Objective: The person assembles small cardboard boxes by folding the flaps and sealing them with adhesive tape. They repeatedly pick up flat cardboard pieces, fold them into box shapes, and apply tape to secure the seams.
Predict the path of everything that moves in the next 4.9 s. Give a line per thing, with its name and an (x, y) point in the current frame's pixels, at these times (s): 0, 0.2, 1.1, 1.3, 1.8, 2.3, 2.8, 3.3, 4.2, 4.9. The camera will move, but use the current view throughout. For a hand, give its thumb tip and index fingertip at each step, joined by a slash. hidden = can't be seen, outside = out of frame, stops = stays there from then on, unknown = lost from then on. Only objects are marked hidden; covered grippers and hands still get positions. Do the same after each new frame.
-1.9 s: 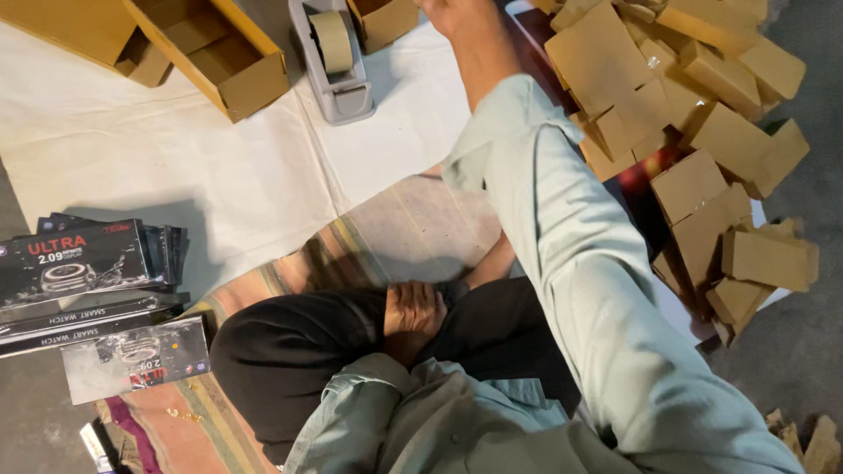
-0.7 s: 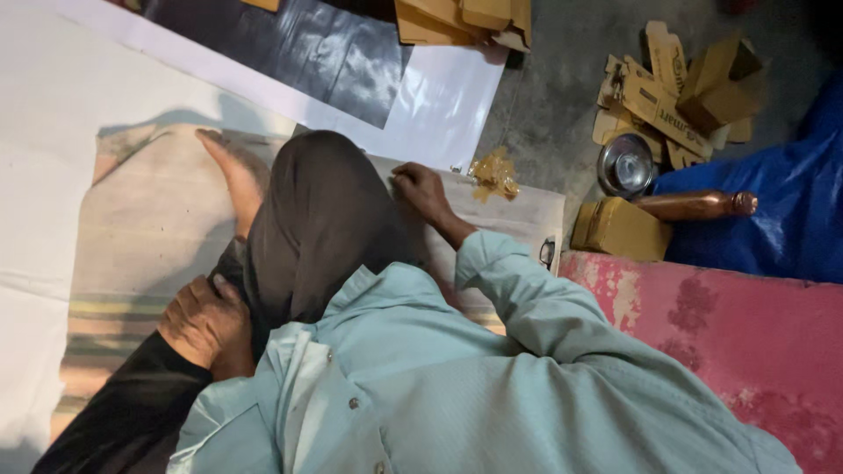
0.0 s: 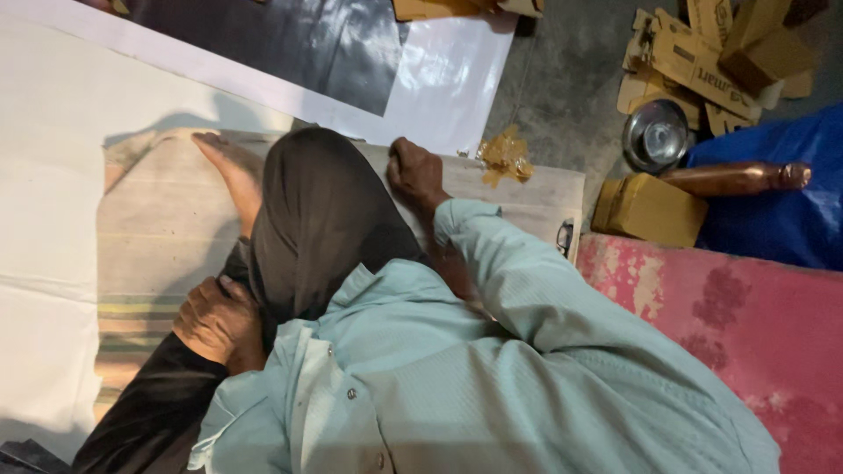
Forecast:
small brown cardboard box: (428, 8) hidden hidden hidden hidden (457, 6) (317, 63) (324, 46) outside (141, 228)
left hand: (224, 278)/(216, 288) (221, 283)/(213, 291) (227, 274)/(217, 283) (226, 274)/(217, 283) (216, 264)/(218, 285) (218, 269)/(223, 287) (220, 265)/(226, 285) (227, 265)/(233, 284) (240, 262)/(240, 273) (221, 290)/(218, 284)
right hand: (394, 156)/(397, 150) (391, 159)/(395, 152) (398, 161)/(401, 154) (399, 160)/(402, 153) (390, 129)/(391, 128) (401, 19)/outside (314, 130)/(307, 106) (365, 113)/(374, 38) (362, 13)/outside (198, 226)/(191, 216)

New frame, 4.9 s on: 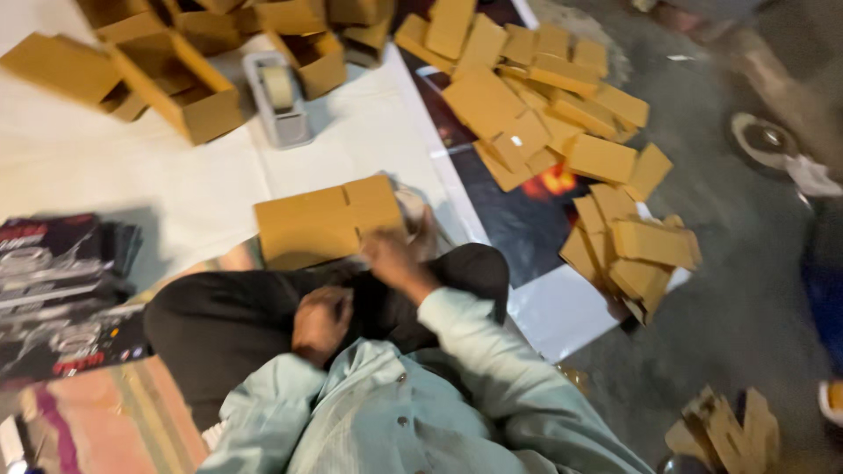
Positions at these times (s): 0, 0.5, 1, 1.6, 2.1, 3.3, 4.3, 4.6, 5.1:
left hand: (350, 298)/(349, 293) (362, 306)/(360, 298) (369, 312)/(366, 302) (369, 321)/(364, 315) (369, 308)/(365, 305) (379, 322)/(376, 311) (390, 317)/(385, 317) (401, 313)/(393, 313) (402, 295)/(378, 292)
right hand: (365, 251)/(366, 243) (348, 282)/(364, 268) (349, 281)/(366, 266) (333, 291)/(352, 275) (343, 287)/(355, 287) (394, 259)/(398, 256) (421, 273)/(419, 271) (416, 278)/(417, 277) (522, 293)/(523, 285)

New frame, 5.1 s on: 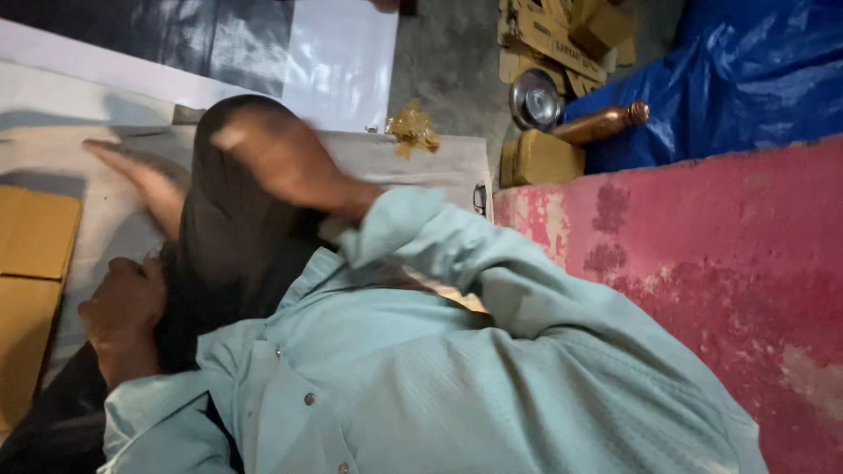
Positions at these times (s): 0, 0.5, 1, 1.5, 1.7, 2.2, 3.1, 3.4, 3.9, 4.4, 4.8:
small brown cardboard box: (29, 290) (29, 290) (29, 290) (22, 278) (29, 277) (23, 279) (50, 307) outside outside (52, 225) outside
left hand: (152, 258)/(130, 275) (163, 245)/(160, 259) (151, 269)/(133, 306) outside outside outside outside outside outside (57, 317)/outside outside
right hand: (249, 148)/(240, 138) (478, 104)/(483, 104) (288, 105)/(295, 106) (29, 193)/(23, 182) (19, 196)/(38, 177) outside outside outside (8, 132)/outside outside outside

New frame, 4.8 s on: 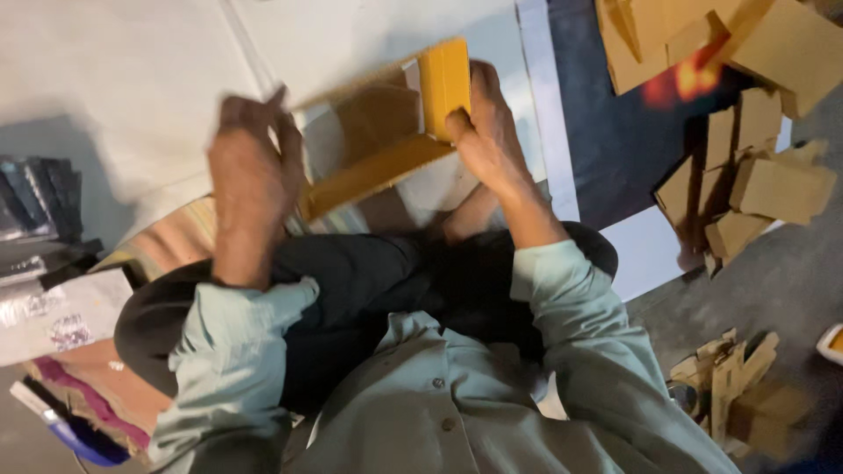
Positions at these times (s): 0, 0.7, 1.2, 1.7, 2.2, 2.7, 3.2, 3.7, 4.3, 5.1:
small brown cardboard box: (382, 125) (337, 92) (341, 108) (344, 112) (334, 115) (333, 124) (335, 122) (309, 74) (309, 41) (322, 31)
left hand: (284, 119)/(278, 83) (262, 128)/(229, 59) (276, 92)/(243, 58) (279, 87)/(263, 77) (283, 98)/(249, 85) (286, 96)/(251, 76) (312, 166)/(294, 115) (256, 83)/(162, 41) (269, 33)/outside outside
right hand: (455, 104)/(455, 52) (407, 31)/outside (421, 75)/(430, 28) (397, 153)/(431, 71) (396, 156)/(423, 80) (391, 167)/(391, 134) (384, 134)/(434, 68) (397, 60)/(390, 26) (336, 58)/outside outside

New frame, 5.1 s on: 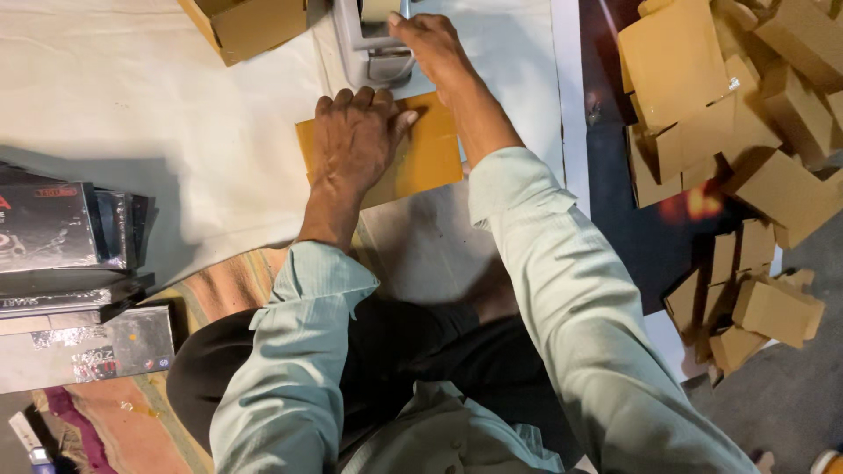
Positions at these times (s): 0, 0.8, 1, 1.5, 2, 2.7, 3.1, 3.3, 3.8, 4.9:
small brown cardboard box: (389, 151) (391, 195) (394, 194) (387, 210) (387, 210) (387, 210) (387, 210) (387, 210) (352, 214) (350, 203)
strip of clear tape: hidden (384, 53) (392, 52) (400, 96) (396, 118) (400, 114) (383, 189) (372, 212) (401, 241) hidden
left hand: (414, 115)/(386, 108) (447, 158)/(391, 77) (448, 155)/(395, 83) (391, 121)/(388, 83) (388, 77)/(389, 94) (393, 95)/(392, 109) (372, 98)/(371, 95) (337, 172)/(332, 151) (341, 217)/(324, 193) (333, 213)/(308, 189)
right hand: (392, 20)/(402, 40) (385, 30)/(399, 37) (394, 29)/(396, 37) (408, 101)/(431, 84) (396, 128)/(421, 118) (399, 129)/(424, 106) (393, 168)/(401, 141) (387, 185)/(389, 176) (390, 200)/(391, 176) unknown

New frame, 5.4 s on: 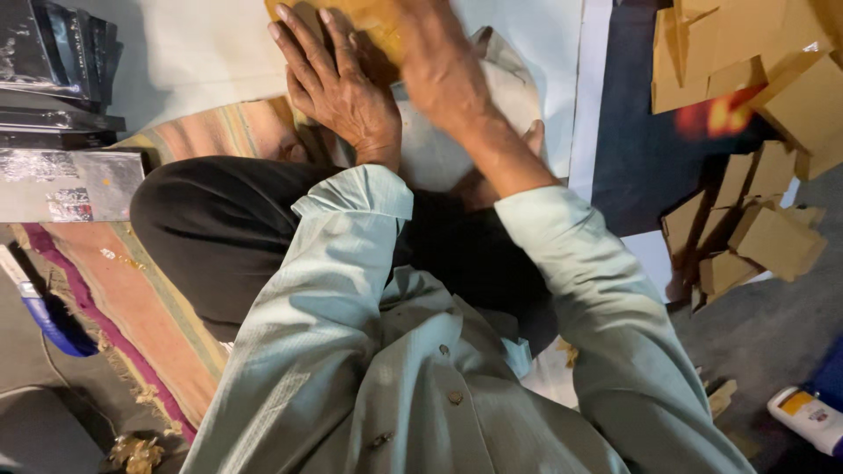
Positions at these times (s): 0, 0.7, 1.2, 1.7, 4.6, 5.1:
small brown cardboard box: (358, 29) (370, 22) (378, 37) (382, 36) (370, 35) (387, 23)
left hand: (345, 29)/(319, 2) (292, 50)/(284, 29) (305, 20)/outside (319, 8)/outside (291, 5)/(308, 4) (287, 9)/(305, 3)
right hand: (403, 59)/(384, 11) (328, 101)/(285, 30) (336, 59)/outside (408, 19)/outside outside (337, 31)/outside

